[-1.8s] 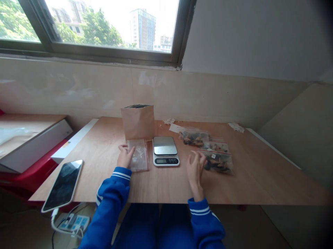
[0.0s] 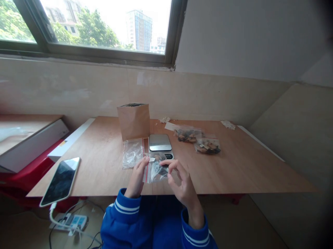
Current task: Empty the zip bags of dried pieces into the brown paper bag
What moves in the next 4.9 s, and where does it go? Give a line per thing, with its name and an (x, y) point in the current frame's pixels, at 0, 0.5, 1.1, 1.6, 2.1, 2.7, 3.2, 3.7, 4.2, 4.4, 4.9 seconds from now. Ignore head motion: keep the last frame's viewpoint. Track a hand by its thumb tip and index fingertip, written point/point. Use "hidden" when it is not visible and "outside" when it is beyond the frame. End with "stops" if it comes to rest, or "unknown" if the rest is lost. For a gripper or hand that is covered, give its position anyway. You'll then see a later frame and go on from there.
clear zip bag with red seal: (158, 169) (149, 158) (149, 156) (156, 152) (140, 139) (137, 145) (137, 145) (135, 143) stops
handful of dark dried pieces: hidden hidden hidden hidden hidden (138, 141) (138, 141) (139, 133) (129, 97) (134, 98) (133, 100)
single brown dried piece: hidden hidden hidden hidden hidden hidden hidden hidden hidden (120, 102) (112, 136)
left hand: (150, 157)/(152, 159) (152, 160)/(153, 168) (153, 161)/(153, 169) (139, 154)/(143, 161) (132, 137)/(141, 136) (134, 141)/(137, 139) (131, 142)/(135, 141) (128, 141)/(134, 138) stops
right hand: (169, 173)/(168, 174) (153, 166)/(152, 164) (156, 163)/(153, 167) (175, 148)/(173, 153) (151, 137)/(150, 135) (133, 144)/(133, 141) (134, 142)/(134, 141) (139, 127)/(139, 128) (130, 91)/(132, 93) (130, 93)/(132, 95) (128, 98)/(129, 100)

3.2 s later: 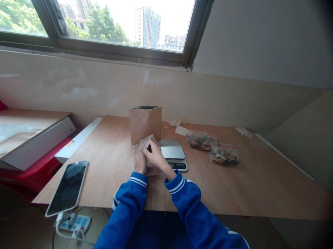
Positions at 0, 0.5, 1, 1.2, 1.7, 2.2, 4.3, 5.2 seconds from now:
handful of dark dried pieces: (149, 148) (152, 139) (142, 99) (148, 100) (147, 103) (146, 108) hidden hidden
single brown dried piece: hidden hidden hidden (135, 105) (125, 143) (125, 143) (140, 100) hidden
right hand: (145, 149)/(145, 147) (152, 133)/(152, 133) (145, 92)/(146, 95) (144, 94)/(145, 96) (142, 100)/(143, 102) (140, 103)/(143, 106) (142, 100)/(135, 101) (137, 110)/(140, 114)

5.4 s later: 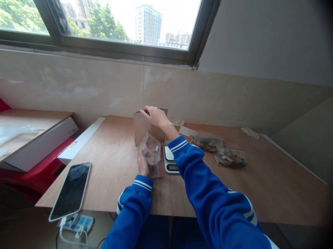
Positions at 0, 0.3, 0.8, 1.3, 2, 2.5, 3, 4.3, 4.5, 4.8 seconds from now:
handful of black and tan dried pieces: hidden hidden hidden hidden (153, 156) (156, 145) (157, 140) (162, 126) (158, 98) (155, 105)
right hand: (141, 111)/(144, 114) (144, 110)/(147, 117) (152, 109)/(147, 110) (149, 155)/(147, 156) (150, 164)/(150, 161) (151, 150)/(150, 147) (154, 143)/(152, 140) (159, 124)/(158, 124) (157, 97)/(155, 97) (153, 101)/(151, 102)

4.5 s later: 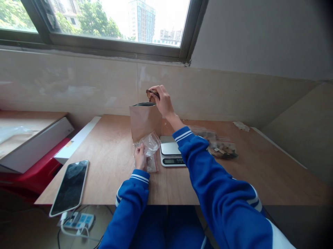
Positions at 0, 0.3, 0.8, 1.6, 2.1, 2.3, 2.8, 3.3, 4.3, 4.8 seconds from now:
clear zip bag with red seal: (149, 145) (150, 145) (150, 146) (149, 146) (163, 160) (167, 158) (148, 155) (144, 157) stops
clear zip bag with red seal: (204, 136) (204, 136) (204, 136) (204, 136) (204, 136) (204, 136) (203, 136) (205, 139) (192, 175) (191, 190)
handful of black and tan dried pieces: (152, 95) (149, 101) (149, 106) hidden hidden hidden hidden hidden hidden hidden
left hand: (143, 144)/(143, 149) (143, 143)/(144, 149) (143, 144)/(144, 148) (144, 143)/(147, 144) (159, 152)/(154, 155) (159, 152)/(153, 156) (143, 153)/(136, 146) (154, 160)/(151, 151) (178, 167)/(174, 170) (175, 167)/(172, 174)
right hand: (150, 94)/(148, 94) (148, 98)/(145, 99) (145, 107)/(147, 109) (146, 98)/(145, 107) (170, 143)/(173, 142) (176, 143)/(177, 141) (193, 143)/(199, 137) (195, 144)/(198, 140) (192, 164)/(191, 161) (178, 172)/(171, 173)

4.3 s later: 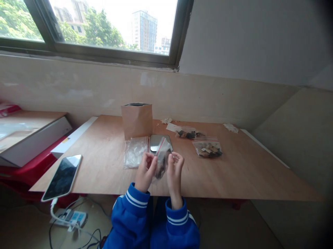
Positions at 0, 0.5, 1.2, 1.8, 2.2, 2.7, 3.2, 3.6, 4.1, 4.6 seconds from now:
clear zip bag with red seal: (162, 160) (155, 168) (150, 161) (162, 157) (150, 137) (145, 140) (142, 141) (142, 140) (140, 138) (137, 136)
handful of brown dried pieces: hidden hidden hidden hidden hidden (144, 140) (140, 138) (142, 138) (141, 135) (148, 110)
left hand: (157, 158)/(155, 161) (154, 157)/(153, 165) (155, 157)/(153, 165) (145, 152)/(147, 162) (141, 135)/(150, 139) (138, 137)/(145, 138) stops
right hand: (171, 156)/(172, 155) (155, 161)/(151, 163) (157, 162)/(150, 162) (178, 151)/(175, 152) (162, 135)/(163, 132) (138, 145)/(140, 142) (136, 142)/(137, 139) (139, 140)/(137, 139) (139, 137)/(133, 134) (143, 109)/(144, 105)

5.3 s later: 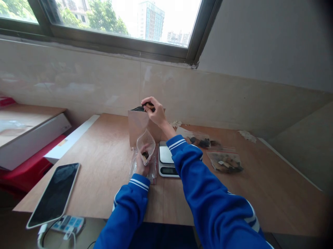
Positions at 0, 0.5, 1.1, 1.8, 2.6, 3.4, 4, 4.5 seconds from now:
clear zip bag with red seal: (146, 147) (147, 149) (147, 149) (152, 150) (154, 154) (151, 151) (148, 149) (148, 150)
small bunch of dried pieces: (145, 155) (146, 157) (145, 157) (149, 153) (150, 158) (147, 156) (147, 152) (150, 135)
left hand: (146, 148)/(149, 144) (146, 147)/(148, 144) (147, 149)/(148, 145) (144, 146)/(147, 144) (145, 146)/(146, 145) (140, 146)/(141, 145) stops
right hand: (146, 106)/(142, 105) (141, 108)/(142, 115) (142, 108)/(145, 118) (150, 163)/(149, 159) (150, 165)/(144, 159) (146, 164)/(143, 160) (146, 160)/(143, 154) unknown

